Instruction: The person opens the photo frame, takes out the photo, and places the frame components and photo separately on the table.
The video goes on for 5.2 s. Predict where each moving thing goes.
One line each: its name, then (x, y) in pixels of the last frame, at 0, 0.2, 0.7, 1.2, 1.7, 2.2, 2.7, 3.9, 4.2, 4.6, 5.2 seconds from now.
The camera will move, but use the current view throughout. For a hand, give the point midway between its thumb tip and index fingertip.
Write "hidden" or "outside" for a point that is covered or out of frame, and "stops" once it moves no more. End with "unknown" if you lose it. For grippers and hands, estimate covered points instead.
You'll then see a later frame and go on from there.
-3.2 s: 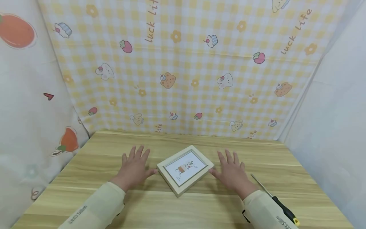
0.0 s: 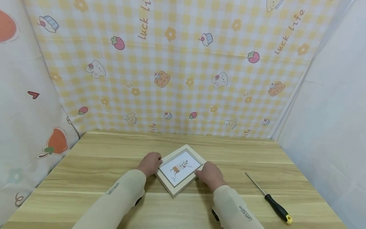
left hand: (159, 164) (158, 164) (158, 166) (157, 170) (157, 174) (160, 164) (162, 168) (161, 172) (160, 173) (160, 173) (160, 176)

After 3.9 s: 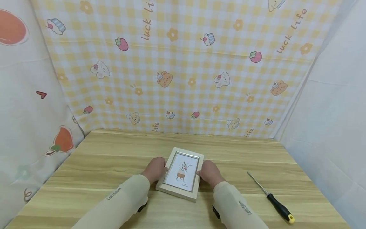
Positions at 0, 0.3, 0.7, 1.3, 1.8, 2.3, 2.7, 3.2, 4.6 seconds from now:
left hand: (163, 170) (163, 171) (163, 171) (162, 174) (163, 176) (163, 178) stops

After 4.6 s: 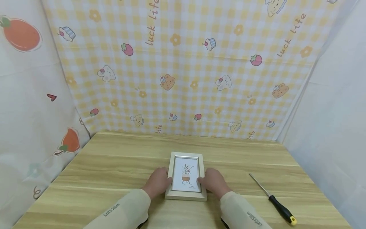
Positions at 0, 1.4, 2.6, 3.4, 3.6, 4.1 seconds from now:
left hand: (168, 179) (169, 181) (168, 181) (175, 180) stops
right hand: (200, 182) (200, 179) (199, 174) (196, 170) (196, 168) (194, 165)

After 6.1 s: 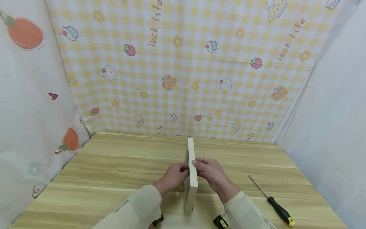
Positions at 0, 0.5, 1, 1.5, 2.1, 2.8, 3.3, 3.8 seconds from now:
light wooden photo frame: (191, 174) (192, 174) (189, 175) (188, 175) (185, 176) (183, 177) stops
left hand: (188, 173) (188, 168) (183, 160) (182, 159) (179, 159) (173, 161) (168, 163) (167, 168)
right hand: (192, 162) (191, 162) (187, 163) (186, 163) (194, 175) (189, 183) (192, 182) (196, 181)

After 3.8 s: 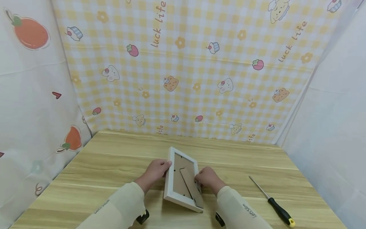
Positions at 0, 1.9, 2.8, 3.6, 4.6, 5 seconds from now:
light wooden photo frame: (184, 178) (191, 180) stops
left hand: (169, 168) (170, 175) (170, 175) (171, 175) (175, 173) (179, 176)
right hand: (197, 181) (207, 178) (206, 178) (205, 177) (214, 172) (224, 173)

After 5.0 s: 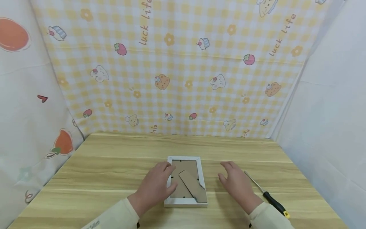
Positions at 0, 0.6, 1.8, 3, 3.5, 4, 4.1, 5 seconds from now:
black and yellow screwdriver: (266, 195) (266, 195) (258, 185) (265, 192) (264, 192) (262, 193) (261, 192) (241, 186)
left hand: (173, 176) (178, 184) (181, 189) stops
right hand: (218, 170) (234, 174) (257, 189) (267, 198) unknown

